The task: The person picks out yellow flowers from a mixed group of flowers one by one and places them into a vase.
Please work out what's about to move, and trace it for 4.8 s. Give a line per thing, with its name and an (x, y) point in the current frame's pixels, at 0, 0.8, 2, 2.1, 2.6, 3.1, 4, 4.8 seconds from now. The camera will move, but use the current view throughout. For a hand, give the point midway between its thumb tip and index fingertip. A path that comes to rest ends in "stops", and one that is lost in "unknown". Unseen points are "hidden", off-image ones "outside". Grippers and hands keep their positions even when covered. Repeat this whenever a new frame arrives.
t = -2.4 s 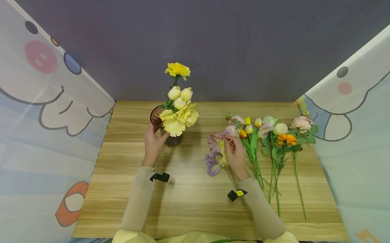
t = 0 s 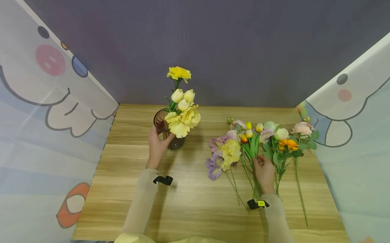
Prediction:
cream-yellow tulip: (260, 128) (270, 111) (277, 89) (272, 90) (263, 107) (231, 114) (178, 132) (170, 127)
right hand: (258, 159) (263, 148) (221, 124) (215, 123) (206, 120) (192, 122) (184, 133) (209, 146)

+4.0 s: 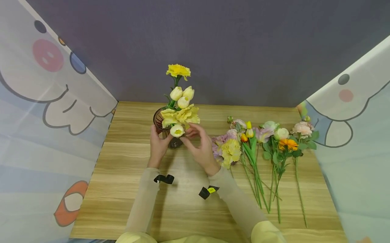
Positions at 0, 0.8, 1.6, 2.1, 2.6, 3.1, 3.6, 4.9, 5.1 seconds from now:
cream-yellow tulip: (177, 130) (169, 126) stops
cream-yellow tulip: (249, 133) (249, 133) (249, 133) (249, 133) (249, 133) (249, 133) (249, 133) (287, 100) (292, 105)
right hand: (184, 132) (209, 146) (248, 156) (256, 157) (256, 159) (256, 159) (256, 159) (259, 133) (252, 131)

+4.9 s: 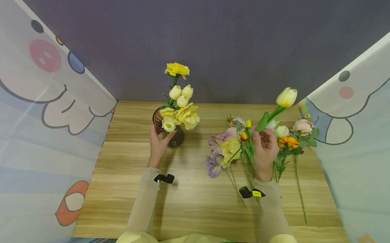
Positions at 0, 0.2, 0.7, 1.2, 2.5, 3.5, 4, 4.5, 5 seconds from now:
cream-yellow tulip: (286, 98) (292, 103) (300, 107) (273, 102) (183, 122) stops
right hand: (259, 132) (252, 130) (240, 119) (216, 115) (186, 132) (226, 146) (245, 151) (252, 154) (254, 155)

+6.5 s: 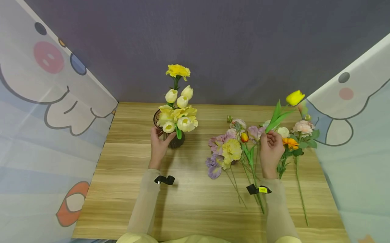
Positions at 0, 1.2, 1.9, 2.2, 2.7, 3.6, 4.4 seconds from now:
bright yellow tulip: (295, 98) (260, 98) (200, 114) stops
right hand: (268, 133) (208, 115) (183, 127) (193, 135) (217, 144) (249, 153) (252, 158)

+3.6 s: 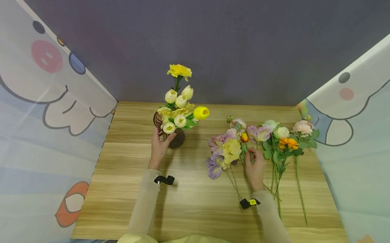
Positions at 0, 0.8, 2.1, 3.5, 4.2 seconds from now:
orange-yellow tulip: (244, 137) (245, 137) (289, 96) (231, 87) (177, 115)
right hand: (250, 153) (252, 158) (270, 123) (200, 103) (192, 123)

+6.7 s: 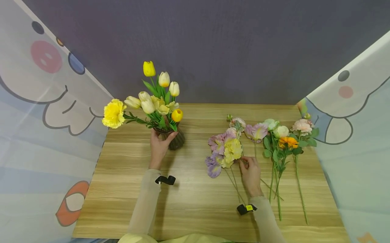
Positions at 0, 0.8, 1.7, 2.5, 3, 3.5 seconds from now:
pale yellow iris: (232, 150) (234, 145) (263, 130) (265, 113) (225, 109) hidden
right hand: (242, 162) (244, 159) (253, 132) (242, 113) (206, 113) unknown

